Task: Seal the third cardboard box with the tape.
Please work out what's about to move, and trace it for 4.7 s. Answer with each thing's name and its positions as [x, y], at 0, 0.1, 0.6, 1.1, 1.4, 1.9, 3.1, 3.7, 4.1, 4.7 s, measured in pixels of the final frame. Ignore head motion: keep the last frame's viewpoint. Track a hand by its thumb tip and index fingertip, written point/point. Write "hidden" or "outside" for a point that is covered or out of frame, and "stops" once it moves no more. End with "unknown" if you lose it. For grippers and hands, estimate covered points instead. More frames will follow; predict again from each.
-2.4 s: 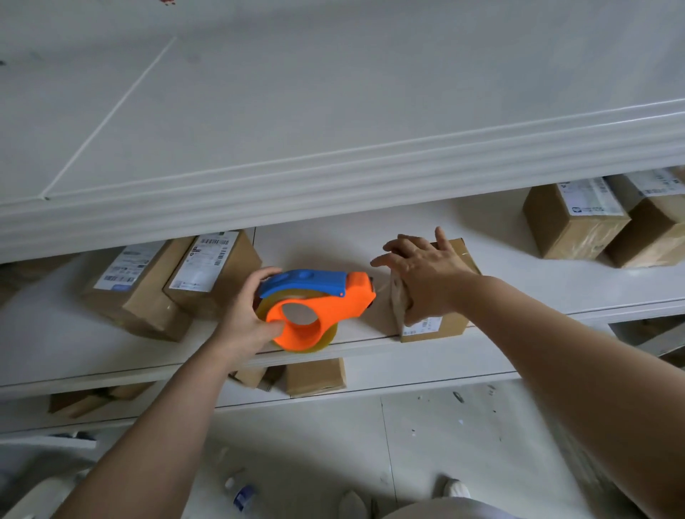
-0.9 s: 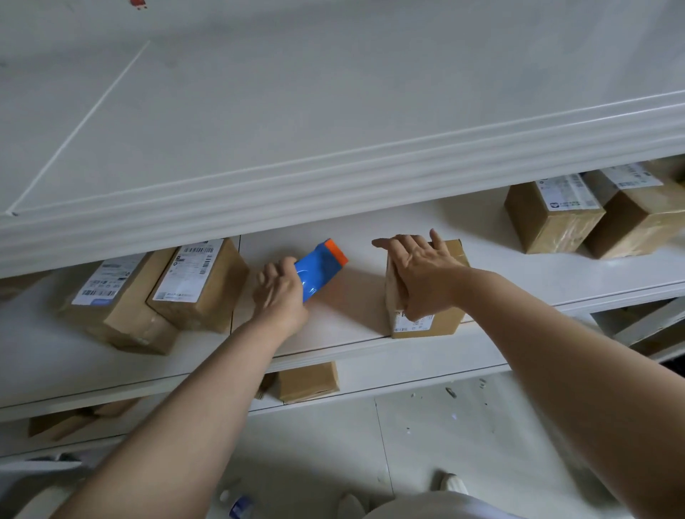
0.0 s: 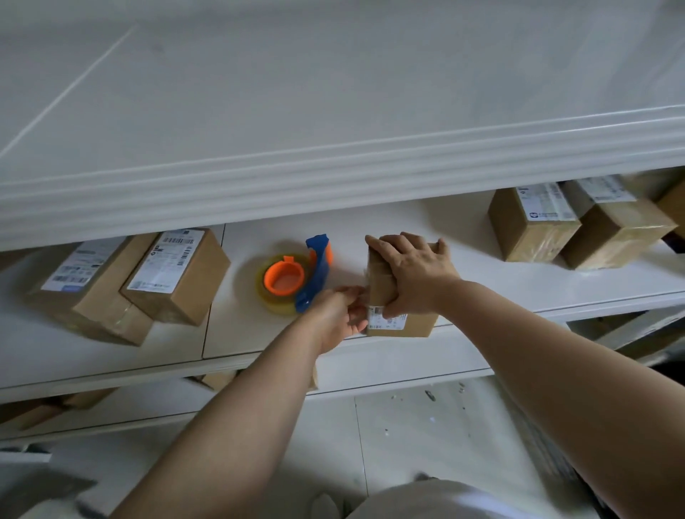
small cardboard box with short label: [404, 289] [403, 290] [403, 289] [403, 289] [402, 289] [403, 263] [392, 287] [385, 285] [394, 282] [397, 294]
left hand: [360, 293]/[369, 292] [362, 290]/[365, 291] [349, 290]/[352, 293] [357, 291]/[356, 286] [387, 257]/[375, 254] [359, 245]/[358, 254] [382, 270]/[347, 253] [338, 280]/[360, 286] [384, 302]/[359, 275] [367, 256]/[363, 284]
right hand: [381, 315]/[368, 233] [380, 314]/[367, 232] [388, 310]/[371, 231] [393, 311]/[380, 231] [393, 303]/[393, 234] [432, 252]/[441, 230] [434, 285]/[426, 290] [441, 293]/[432, 260] [454, 310]/[438, 260] [446, 279]/[444, 259]

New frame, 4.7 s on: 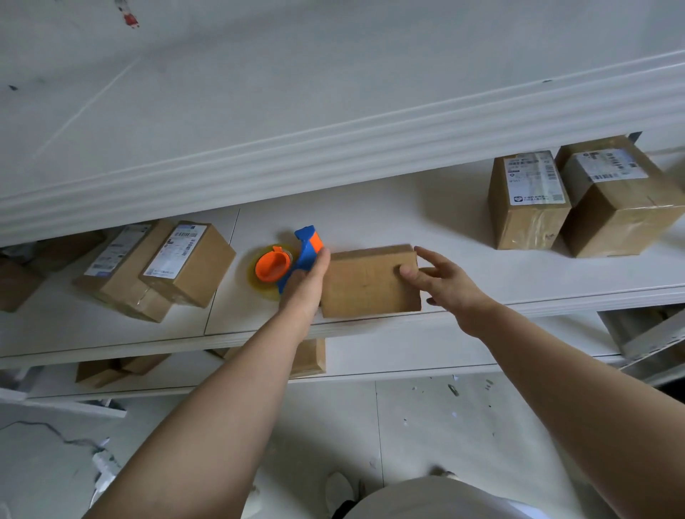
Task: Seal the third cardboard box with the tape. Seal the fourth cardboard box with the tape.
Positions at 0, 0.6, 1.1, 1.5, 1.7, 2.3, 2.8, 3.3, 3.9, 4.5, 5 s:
small cardboard box with short label: [370, 281] [421, 222] [436, 219] stops
small cardboard box with long label: [188, 263] [188, 263] [188, 263] [188, 263] [191, 262] [256, 260] [363, 274] [342, 273] [300, 276] [308, 278] [317, 281]
left hand: [325, 245]/[327, 272] [349, 263]/[341, 253] [241, 295]/[239, 280] [183, 278]/[153, 268] [199, 280]/[155, 261] [234, 291]/[210, 241] [337, 299]/[332, 245] [265, 288]/[274, 267] [250, 258]/[262, 263] [264, 270]/[267, 267] [275, 281]/[277, 259]
right hand: [402, 266]/[413, 247] [399, 248]/[442, 214] [309, 275]/[291, 270] [263, 267]/[248, 266] [262, 266]/[248, 264] [314, 241]/[319, 239] [393, 258]/[399, 259] [365, 261]/[380, 254] [325, 293]/[333, 259] [341, 288]/[345, 282] [339, 267]/[327, 277]

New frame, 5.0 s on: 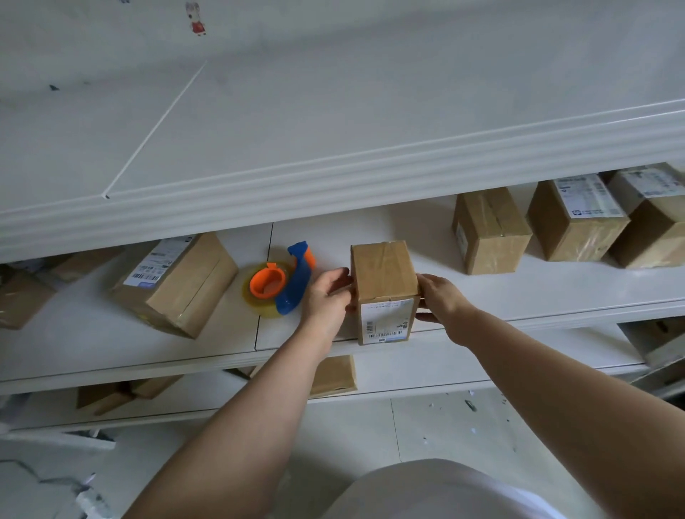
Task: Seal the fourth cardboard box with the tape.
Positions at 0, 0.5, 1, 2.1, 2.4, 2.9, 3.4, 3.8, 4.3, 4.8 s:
small cardboard box with long label: [384, 291] [371, 300] [374, 301] [376, 277] [378, 286] [373, 302] [386, 299] [386, 290] [377, 280] [381, 281]
left hand: [348, 290]/[349, 268] [381, 287]/[349, 266] [356, 313]/[343, 298] [354, 277]/[343, 240] [341, 312]/[350, 285] [377, 322]/[328, 280] [342, 274]/[339, 288] [341, 295]/[326, 272] [344, 290]/[342, 262] [347, 294]/[353, 262]
right hand: [413, 276]/[398, 287] [413, 281]/[403, 285] [415, 294]/[408, 287] [398, 263]/[382, 263] [399, 265]/[393, 268] [406, 278]/[389, 271] [420, 267]/[430, 275] [429, 277]/[416, 276] [412, 267]/[420, 259] [417, 277]/[417, 259]

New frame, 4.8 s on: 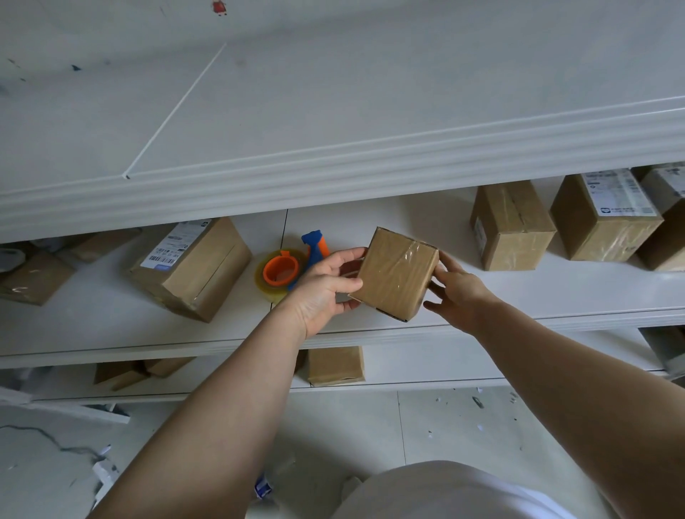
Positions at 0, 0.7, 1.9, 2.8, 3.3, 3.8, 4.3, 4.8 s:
small cardboard box with long label: [395, 273] [365, 279] [370, 281] [357, 287] [358, 288] [360, 291] [391, 289] [399, 285]
left hand: [361, 285]/[369, 253] [308, 266]/[340, 288] [339, 291]/[347, 303] [320, 274]/[342, 278] [315, 271]/[335, 282] [316, 263]/[342, 283] [373, 294]/[351, 257] [394, 293]/[347, 246]
right hand: [432, 271]/[433, 252] [414, 264]/[410, 261] [395, 264]/[396, 245] [403, 280]/[405, 246] [404, 290]/[399, 269] [414, 287]/[396, 261] [429, 270]/[417, 272] [454, 284]/[426, 268]

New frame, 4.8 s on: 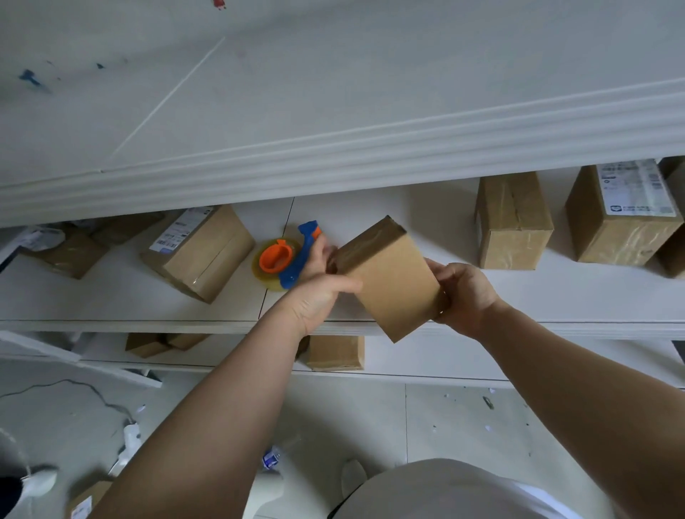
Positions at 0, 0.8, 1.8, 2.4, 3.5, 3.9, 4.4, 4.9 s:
small cardboard box with long label: [390, 278] [459, 230] stops
larger cardboard box with yellow tape strip: [198, 250] [198, 250] [180, 253] [186, 257] [359, 271] [335, 291] [337, 287] [340, 282]
left hand: [365, 287]/[330, 238] [374, 273]/[367, 264] [131, 238]/[113, 241] [151, 247]/[152, 254] [315, 279]/[320, 265] [309, 285]/[307, 287] [294, 278]/[298, 288] [297, 268]/[295, 255]
right hand: [432, 281]/[410, 263] [449, 296]/[436, 290] [214, 256]/[213, 255] [185, 252]/[204, 244] [372, 293]/[389, 257] [372, 290]/[377, 294] [363, 291]/[363, 286] [380, 290]/[366, 292]

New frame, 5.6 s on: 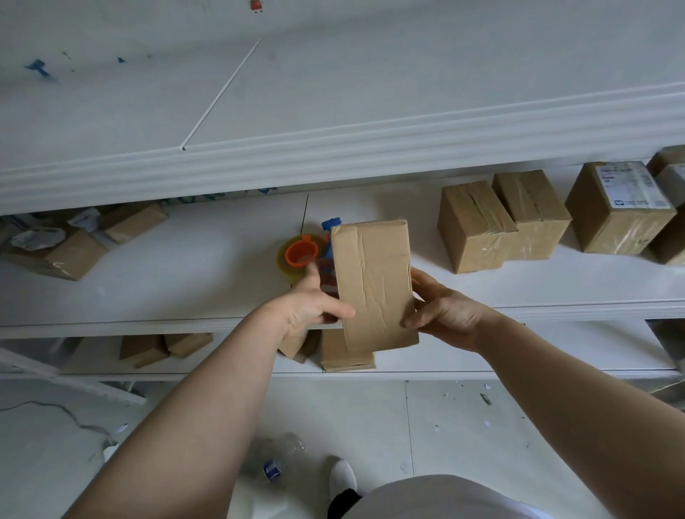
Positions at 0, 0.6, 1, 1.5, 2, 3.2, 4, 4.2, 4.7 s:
orange and blue tape dispenser: [308, 251] [308, 251] [308, 251] [308, 251] [310, 253] [332, 382] [335, 350] [330, 342] [257, 317]
larger cardboard box with yellow tape strip: [375, 285] [377, 264] [371, 263] [359, 256] [364, 254] stops
left hand: [352, 316]/[334, 260] [364, 322]/[328, 252] [330, 288]/[315, 263] [328, 224]/[318, 241] [304, 258]/[296, 249] [313, 390]/[331, 371] [298, 374]/[304, 344] [306, 380]/[307, 326] [229, 341]/[233, 303]
right hand: [411, 331]/[383, 271] [418, 298]/[393, 261] [382, 239]/[399, 242] [386, 216]/[398, 212] [435, 241]/[423, 239] [347, 384]/[331, 353] [392, 326]/[390, 330] [384, 311]/[382, 317] [443, 269]/[449, 272]

